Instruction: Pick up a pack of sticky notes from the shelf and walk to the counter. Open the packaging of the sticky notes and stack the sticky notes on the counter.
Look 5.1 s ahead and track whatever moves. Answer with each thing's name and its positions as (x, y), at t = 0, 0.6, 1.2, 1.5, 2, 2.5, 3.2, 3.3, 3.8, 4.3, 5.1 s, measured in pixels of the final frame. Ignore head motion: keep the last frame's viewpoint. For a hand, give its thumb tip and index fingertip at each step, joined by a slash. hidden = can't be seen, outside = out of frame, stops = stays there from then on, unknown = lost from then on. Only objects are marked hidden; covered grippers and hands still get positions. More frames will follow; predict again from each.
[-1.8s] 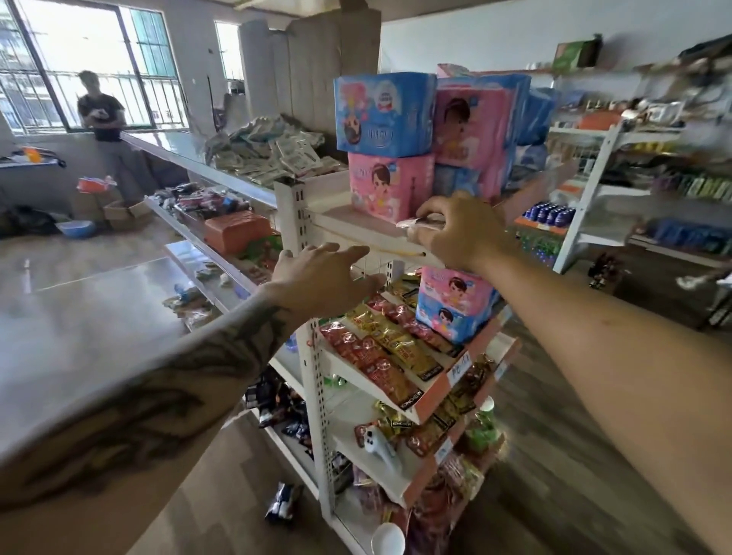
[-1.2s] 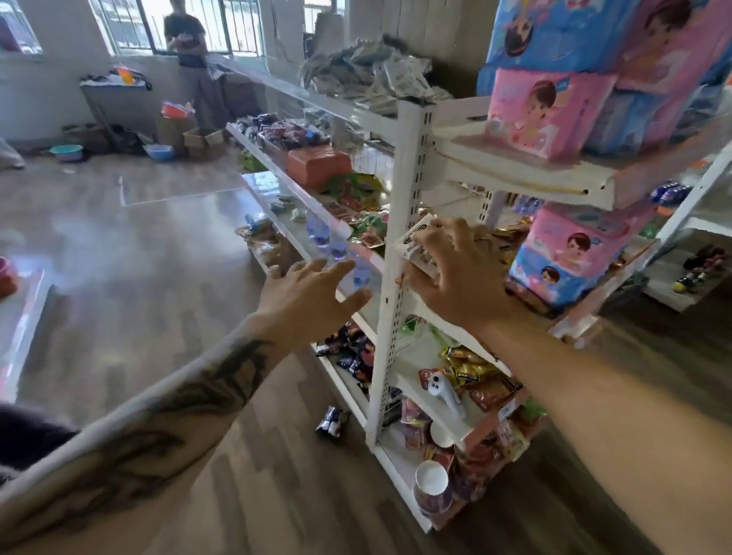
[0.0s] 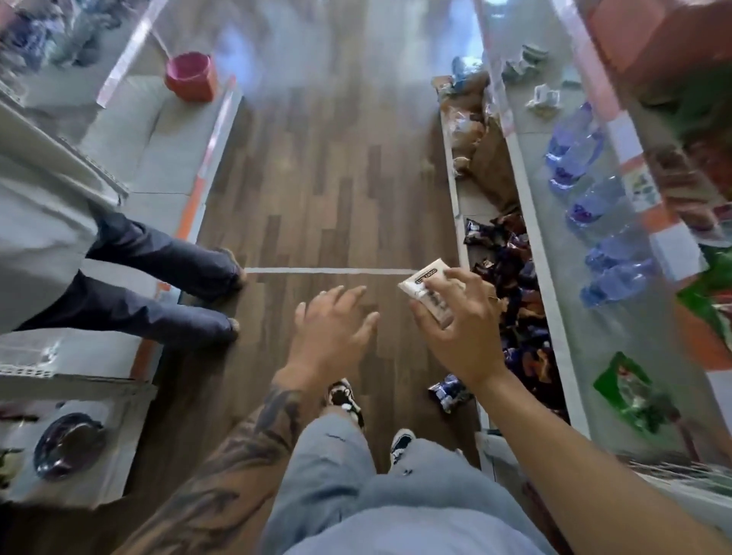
blue sticky note pack: (430, 291) (407, 130) (398, 15) outside outside outside outside outside outside outside outside
left hand: (373, 311)/(360, 285) (358, 150)/(354, 137) (368, 16)/(363, 4) outside outside outside outside outside outside outside outside
right hand: (416, 303)/(428, 288) (393, 135)/(407, 133) (387, 20)/(397, 13) outside outside outside outside outside outside outside outside

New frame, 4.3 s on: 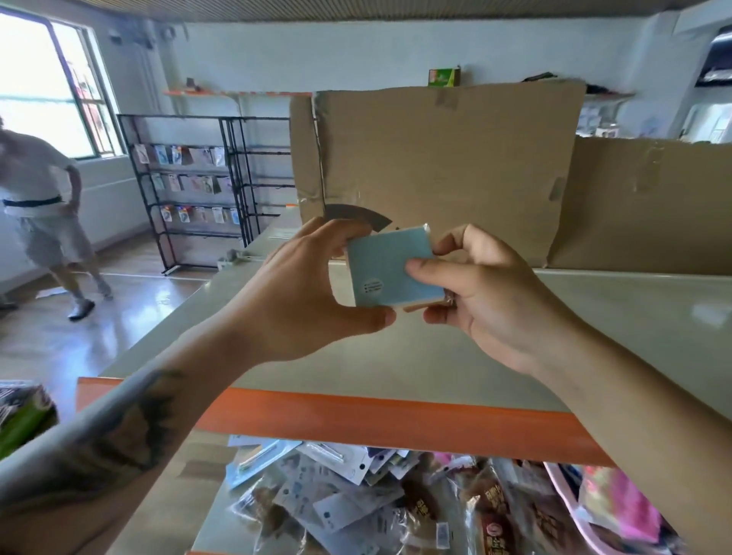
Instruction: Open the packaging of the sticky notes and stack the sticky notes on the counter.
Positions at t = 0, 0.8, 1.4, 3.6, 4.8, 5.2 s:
blue sticky note pack: (395, 268) (275, 275) (258, 266) hidden hidden (252, 269)
rainbow striped sticky note pack: hidden hidden hidden outside outside (642, 325)
left hand: (393, 317)/(380, 231) (260, 292)/(260, 254) (260, 293)/(257, 272) outside outside outside
right hand: (407, 265)/(437, 254) (315, 334)/(334, 305) (312, 336)/(333, 312) outside outside outside

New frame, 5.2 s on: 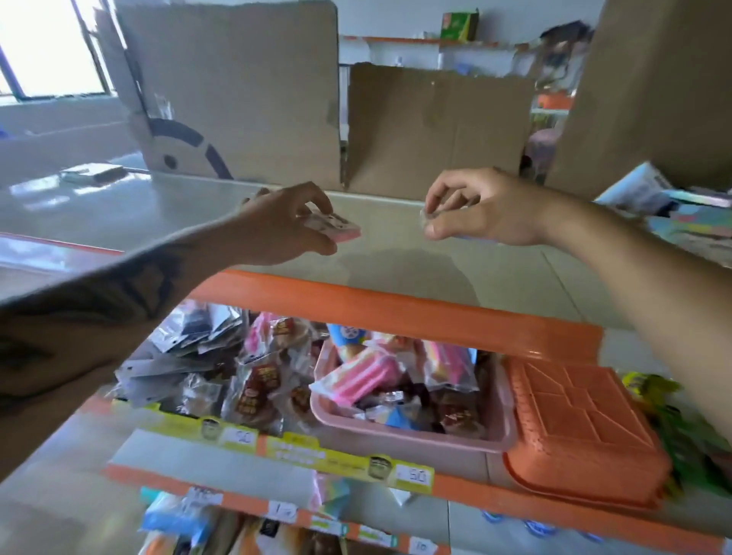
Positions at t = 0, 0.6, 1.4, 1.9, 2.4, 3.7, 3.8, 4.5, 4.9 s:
blue sticky note pack: (440, 220) (248, 209) (235, 182) (160, 134) (109, 142) (124, 176) stops
rainbow striped sticky note pack: (329, 225) (201, 218) (208, 234) (208, 234) (208, 234) (208, 234) (208, 234) (197, 227) (191, 224)
left hand: (342, 250)/(343, 215) (170, 225)/(186, 203) (210, 184)/(210, 177) (143, 148)/(150, 151) (97, 163)/(103, 168) (14, 208)/(67, 190) (6, 205)/(69, 191) (148, 228)/(179, 205) (147, 215)/(169, 213)
right hand: (420, 235)/(424, 218) (216, 224)/(238, 209) (211, 154)/(220, 183) (143, 159)/(185, 125) (102, 175)/(122, 130) (120, 181)/(130, 167) (115, 182)/(127, 162) (137, 234)/(168, 211) (147, 236)/(156, 217)

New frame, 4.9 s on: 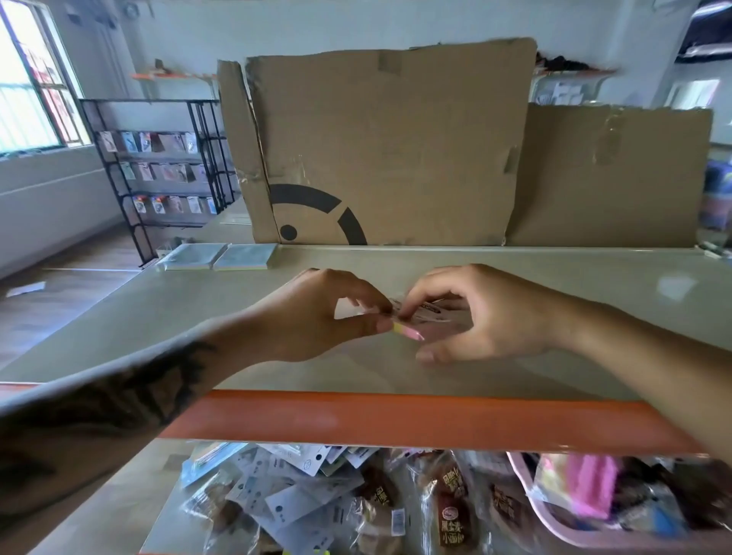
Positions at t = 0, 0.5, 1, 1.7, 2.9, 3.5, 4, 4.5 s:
rainbow striped sticky note pack: (421, 323) (409, 259) (396, 251) (369, 294) (318, 258) (323, 255) stops
left hand: (391, 324)/(394, 312) (387, 283)/(379, 279) (377, 280)/(373, 269) (335, 294)/(335, 273) (277, 331)/(291, 291) (696, 380)/(599, 329) outside outside
right hand: (409, 357)/(397, 323) (405, 259)/(415, 244) (401, 252)/(429, 242) (363, 330)/(354, 274) (326, 264)/(310, 245) (686, 360)/(646, 309) outside outside

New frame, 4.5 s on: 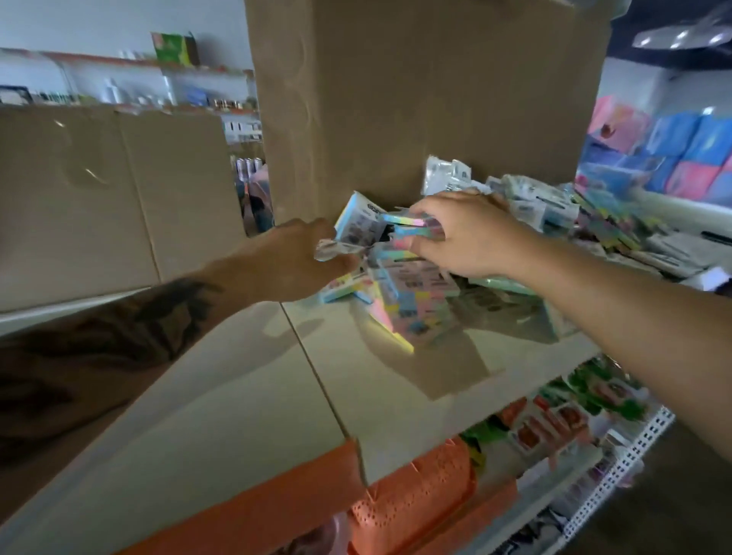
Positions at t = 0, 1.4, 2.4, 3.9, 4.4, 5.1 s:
rainbow striped sticky note pack: (341, 248) (70, 376) outside outside outside outside
rainbow striped sticky note pack: (409, 220) (129, 348) hidden hidden hidden hidden
left hand: (358, 256)/(336, 238) (76, 444)/(54, 348) unknown
right hand: (398, 238)/(409, 213) (239, 316)/(216, 324) outside unknown

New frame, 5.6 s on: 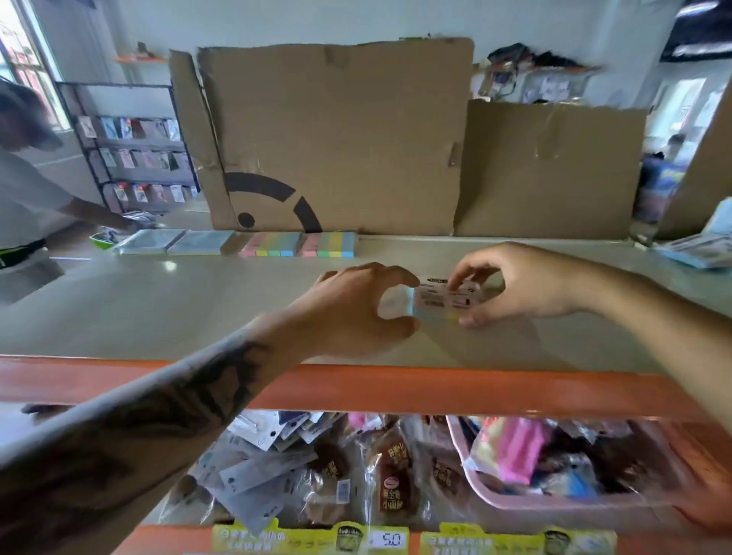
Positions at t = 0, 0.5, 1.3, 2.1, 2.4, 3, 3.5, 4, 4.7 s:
rainbow striped sticky note pack: (443, 301) (450, 292) (423, 264) (386, 251) (385, 246) (375, 246) stops
rainbow striped sticky note pack: hidden hidden hidden hidden hidden (707, 251) (707, 251) (724, 252) (717, 267)
left hand: (418, 318)/(422, 278) (425, 294)/(412, 292) (387, 247)/(388, 259) (357, 309)/(352, 280) (354, 309)/(351, 281) (497, 309)/(463, 286) outside/(720, 291) outside outside
right hand: (459, 328)/(449, 293) (447, 284)/(443, 264) (433, 328)/(446, 256) (383, 264)/(378, 244) (374, 257)/(377, 238) (498, 284)/(489, 256) outside outside outside

